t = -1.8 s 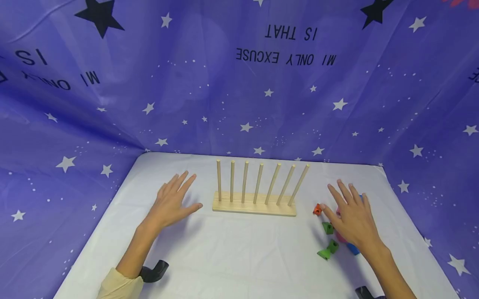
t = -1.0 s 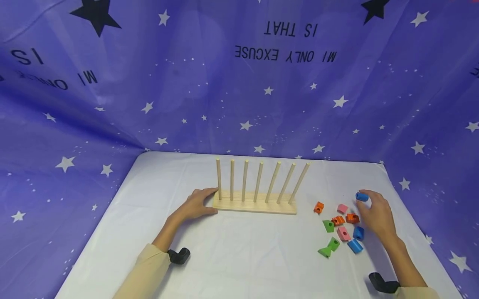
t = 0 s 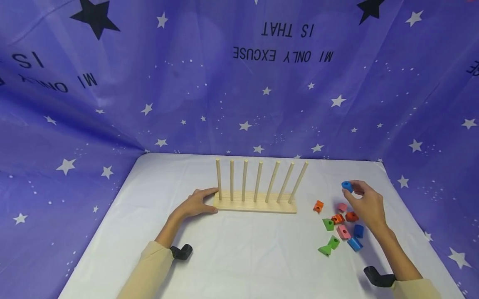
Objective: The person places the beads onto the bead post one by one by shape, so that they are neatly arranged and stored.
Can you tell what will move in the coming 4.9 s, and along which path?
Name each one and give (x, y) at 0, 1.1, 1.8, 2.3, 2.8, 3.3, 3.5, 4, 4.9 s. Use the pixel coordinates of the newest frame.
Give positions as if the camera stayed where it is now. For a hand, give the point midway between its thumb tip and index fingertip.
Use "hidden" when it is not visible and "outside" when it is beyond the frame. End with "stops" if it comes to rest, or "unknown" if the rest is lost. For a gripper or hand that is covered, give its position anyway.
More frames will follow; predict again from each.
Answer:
blue cylindrical bead: (347, 186) (228, 161) (218, 157) (219, 167) (220, 194) stops
right hand: (347, 188) (226, 163) (214, 158) (216, 167) (217, 194) (230, 199) (252, 204) (335, 209) (356, 229)

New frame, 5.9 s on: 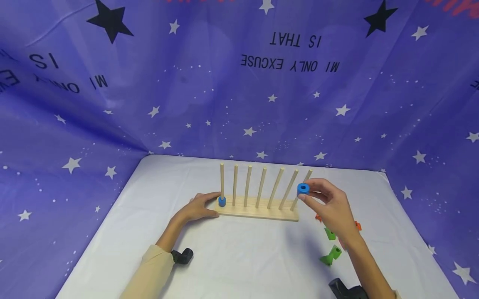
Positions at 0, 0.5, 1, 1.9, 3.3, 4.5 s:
blue cylindrical bead: (303, 189) (248, 168) (222, 156) (222, 193) stops
blue cylindrical bead: (357, 254) (357, 254) (357, 254) (357, 254) (357, 254) (355, 227)
right hand: (301, 192) (245, 169) (218, 156) (219, 193) (356, 235) (354, 227)

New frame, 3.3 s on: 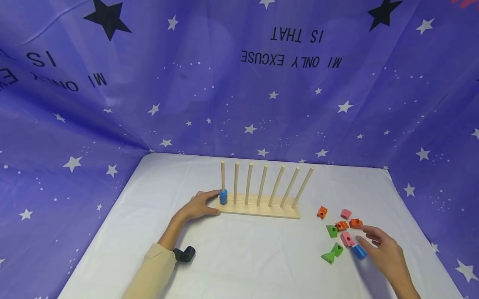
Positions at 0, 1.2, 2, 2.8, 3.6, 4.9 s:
blue cylindrical bead: (359, 252) (357, 225) (273, 178) (223, 157) (223, 187) (223, 188)
right hand: (357, 233) (356, 225) (270, 180) (219, 157) (220, 187) (316, 224)

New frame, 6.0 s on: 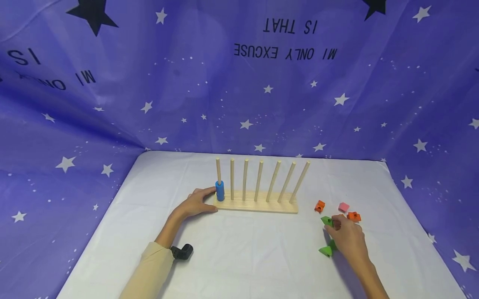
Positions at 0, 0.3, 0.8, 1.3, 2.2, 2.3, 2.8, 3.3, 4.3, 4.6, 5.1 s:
green triangular bead: (327, 221) (325, 222) (312, 214) (266, 180) (231, 158) (231, 160) (232, 185) (232, 196) stops
right hand: (329, 226) (327, 227) (313, 216) (267, 183) (229, 158) (230, 160) (230, 185) (232, 196) (337, 232) (341, 245) (334, 243)

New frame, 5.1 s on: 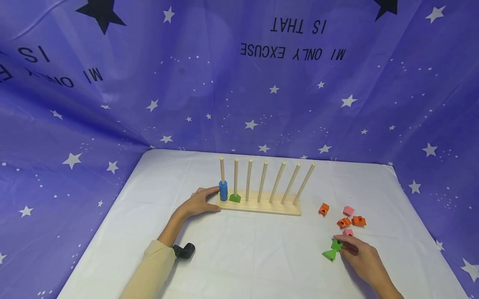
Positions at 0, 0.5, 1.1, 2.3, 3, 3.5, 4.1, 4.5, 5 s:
green triangular bead: (337, 245) (334, 239) (307, 212) (235, 159) (236, 170) (236, 194) stops
right hand: (338, 247) (336, 242) (309, 214) (236, 159) (236, 169) (234, 194) (275, 218) (329, 247) (329, 252)

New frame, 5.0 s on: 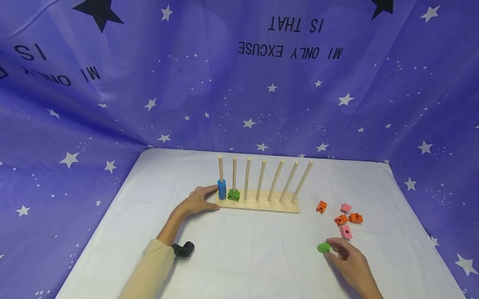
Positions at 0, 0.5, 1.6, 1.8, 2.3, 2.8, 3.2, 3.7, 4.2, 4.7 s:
green triangular bead: (324, 248) (321, 240) (264, 188) (251, 167) (235, 155) (235, 165) (235, 188) stops
right hand: (326, 249) (323, 241) (267, 190) (253, 170) (235, 156) (235, 165) (234, 187) (243, 195) (296, 204) (324, 205)

